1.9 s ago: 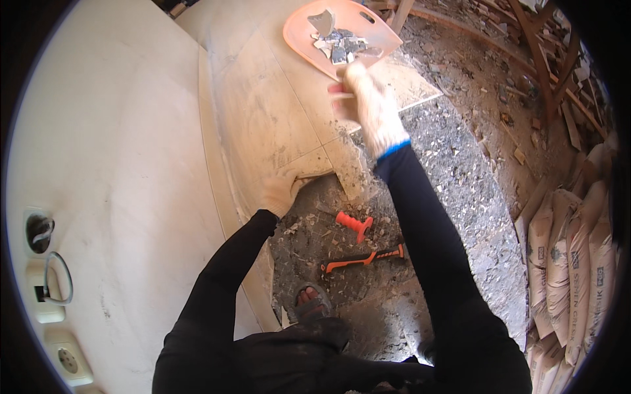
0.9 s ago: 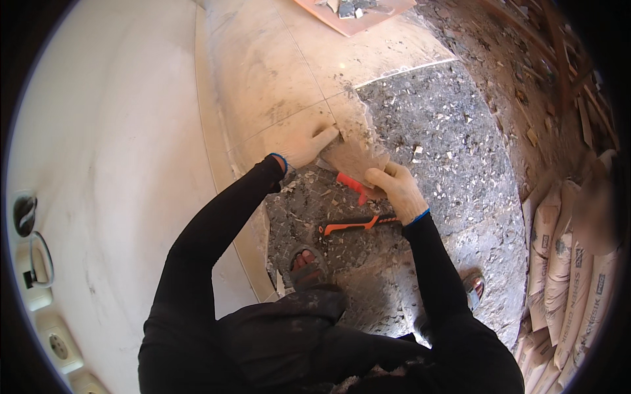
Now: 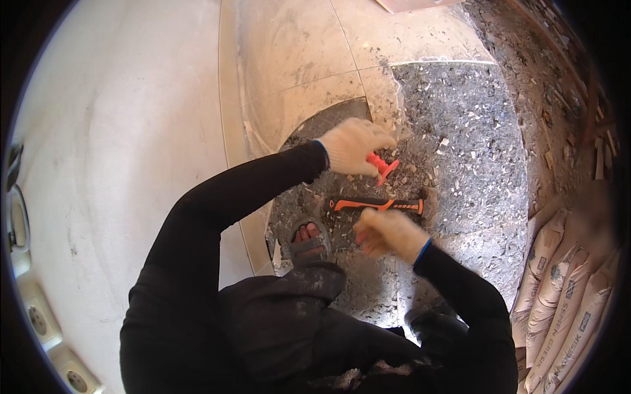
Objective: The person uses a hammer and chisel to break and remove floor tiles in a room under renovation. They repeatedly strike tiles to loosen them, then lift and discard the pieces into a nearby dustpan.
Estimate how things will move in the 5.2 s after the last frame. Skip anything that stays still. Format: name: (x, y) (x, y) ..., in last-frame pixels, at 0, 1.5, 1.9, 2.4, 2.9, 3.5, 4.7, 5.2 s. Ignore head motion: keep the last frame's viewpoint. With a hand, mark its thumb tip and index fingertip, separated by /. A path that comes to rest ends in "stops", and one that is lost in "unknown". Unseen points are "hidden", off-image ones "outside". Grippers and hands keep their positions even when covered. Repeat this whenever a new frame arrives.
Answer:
chisel with orange hand guard: (379, 164) (342, 134) (347, 147) (346, 131) (343, 132) (344, 135) (345, 139) (344, 141)
orange and black hammer: (383, 205) (390, 205) (396, 189) (374, 195) (354, 186) (385, 201) (372, 196) (382, 205)
left hand: (375, 169)/(386, 143) (347, 143)/(350, 131) (348, 157)/(352, 146) (349, 139)/(351, 127) (349, 140)/(355, 127) (348, 141)/(354, 131) (348, 145)/(354, 137) (346, 149)/(353, 139)
right hand: (366, 214)/(363, 231) (395, 184)/(393, 192) (387, 180)/(386, 184) (356, 179)/(352, 184) (344, 174)/(342, 182) (364, 191)/(362, 189) (354, 185)/(354, 193) (365, 186)/(362, 193)

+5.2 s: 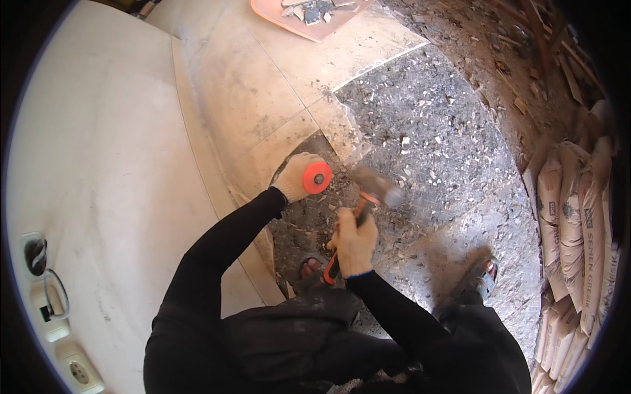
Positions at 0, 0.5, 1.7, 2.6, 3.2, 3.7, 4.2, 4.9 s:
orange and black hammer: (355, 223) (368, 214) (333, 226) (363, 225) (330, 222) (337, 229) (313, 230) (356, 227)
right hand: (343, 210)/(343, 217) (357, 203)/(353, 207) (327, 211)/(330, 221) (361, 209)/(352, 210) (333, 208)/(326, 217) (337, 210)/(332, 218) (313, 213)/(311, 222) (357, 205)/(350, 215)

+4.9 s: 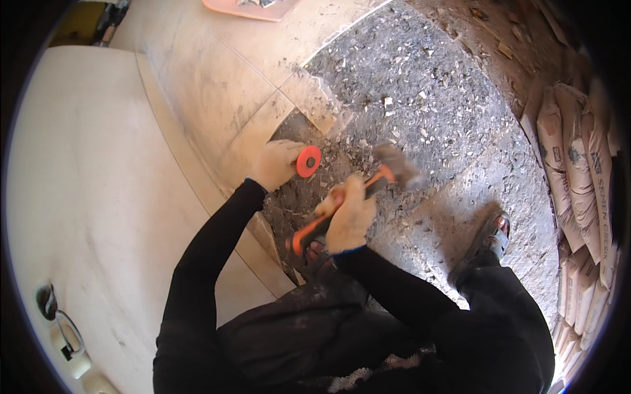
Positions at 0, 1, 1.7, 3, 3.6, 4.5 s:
chisel with orange hand guard: (307, 161) (306, 165) (306, 165) (303, 165) (296, 161) (286, 161)
orange and black hammer: (350, 202) (331, 212) (301, 217) (313, 206) (289, 210) (285, 211)
left hand: (301, 160)/(307, 150) (301, 165)/(307, 154) (303, 166)/(308, 156) (298, 170)/(304, 153) (274, 145)/(280, 135) (259, 115)/(267, 114)
right hand: (347, 178)/(342, 189) (330, 185)/(330, 196) (301, 188)/(304, 198) (317, 187)/(309, 196) (299, 186)/(295, 199) (292, 189)/(290, 198)

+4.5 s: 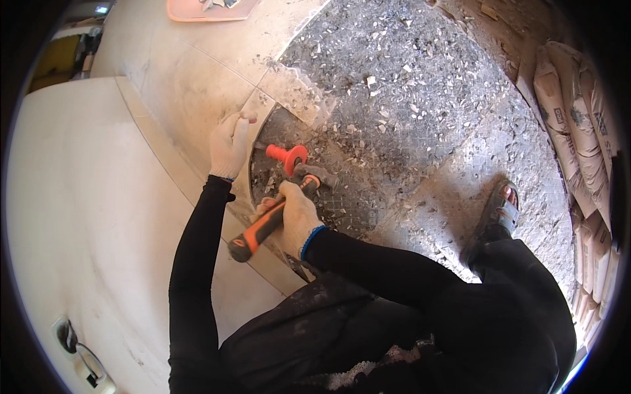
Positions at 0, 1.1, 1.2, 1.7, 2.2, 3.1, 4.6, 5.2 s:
orange and black hammer: (280, 211) (340, 187) (345, 179) (360, 146) (364, 142) (366, 140) (365, 148) (369, 156)
large angular beige tile piece: (235, 148) (231, 165) (231, 164) (230, 159) (228, 159) (224, 161) (270, 78) outside
left hand: (239, 118)/(248, 115) (232, 143)/(221, 124) (241, 154)/(218, 134) (256, 165)/(221, 152) (253, 162)/(236, 156) (245, 164)/(226, 164) (240, 83)/(244, 76) (235, 57)/(228, 63)
right hand: (284, 188)/(283, 197) (342, 161)/(336, 172) (346, 154)/(341, 164) (353, 134)/(352, 141) (353, 133)/(353, 139) (353, 132)/(349, 141) (354, 137)/(357, 140) (358, 149)/(359, 150)

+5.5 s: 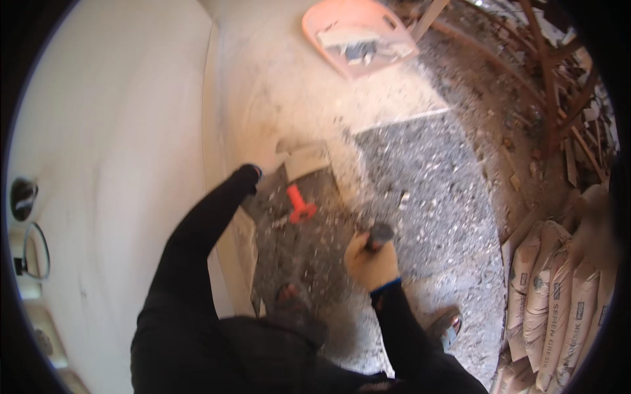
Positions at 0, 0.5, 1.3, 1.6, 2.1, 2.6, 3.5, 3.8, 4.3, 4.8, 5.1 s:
chisel with orange hand guard: (299, 204) (299, 204) (299, 204) (299, 204) (299, 204) (299, 204) (314, 209) (309, 168) (291, 171) (289, 197) (252, 166)
orange and black hammer: (376, 241) (381, 232) (373, 239) (374, 235) (374, 233) (375, 243) (446, 227) (442, 233) (448, 228) (441, 231) (427, 251)
small rectangular beige tile piece: (307, 161) (307, 159) (309, 157) (321, 167) (340, 42) (340, 42) (340, 42) (340, 42) (340, 42) hidden hidden
left hand: (289, 157)/(286, 141) (298, 176)/(284, 152) (304, 172)/(295, 161) (312, 165)/(309, 163) (316, 67)/(319, 77) (328, 146)/(323, 142) (327, 223)/(327, 208) (331, 173)/(329, 165) (310, 174)/(301, 162) (285, 203)/(287, 184) (267, 178)/(267, 174)
right hand: (367, 235)/(368, 234) (374, 227)/(373, 234) (368, 231)/(365, 232) (371, 226)/(368, 230) (368, 229)/(365, 231) (372, 226)/(369, 231) (423, 224)/(428, 229) (420, 229)/(425, 236) (426, 225)/(432, 234) (424, 232)/(431, 236) (419, 255)/(426, 259)

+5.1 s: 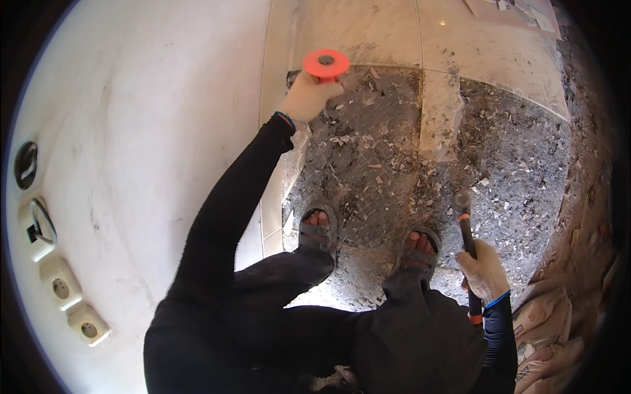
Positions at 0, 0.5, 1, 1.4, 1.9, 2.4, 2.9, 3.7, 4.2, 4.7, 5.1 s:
chisel with orange hand guard: (324, 69) (309, 99) (328, 107) (345, 112) (347, 114) (352, 123) (351, 124) (344, 124) (342, 127) stops
orange and black hammer: (470, 254) (421, 178) (433, 147) (391, 142) (396, 157) (396, 169) (393, 170) (376, 172) (367, 173) (373, 165) (401, 191)
left hand: (340, 87)/(341, 81) (325, 103)/(324, 96) (339, 118)/(339, 109) (353, 124)/(351, 108) (355, 125)/(351, 111) (354, 134)/(349, 120) (349, 137)/(345, 121) (343, 138)/(338, 121) (340, 140)/(334, 121) (340, 140)/(332, 121) (339, 139)/(328, 126)
right hand: (462, 254)/(465, 260) (412, 194)/(408, 184) (421, 139)/(421, 146) (376, 130)/(377, 141) (386, 144)/(387, 155) (384, 158)/(385, 167) (381, 158)/(379, 168) (362, 162)/(362, 172) (357, 161)/(355, 172) (366, 152)/(363, 163) (392, 179)/(388, 185)

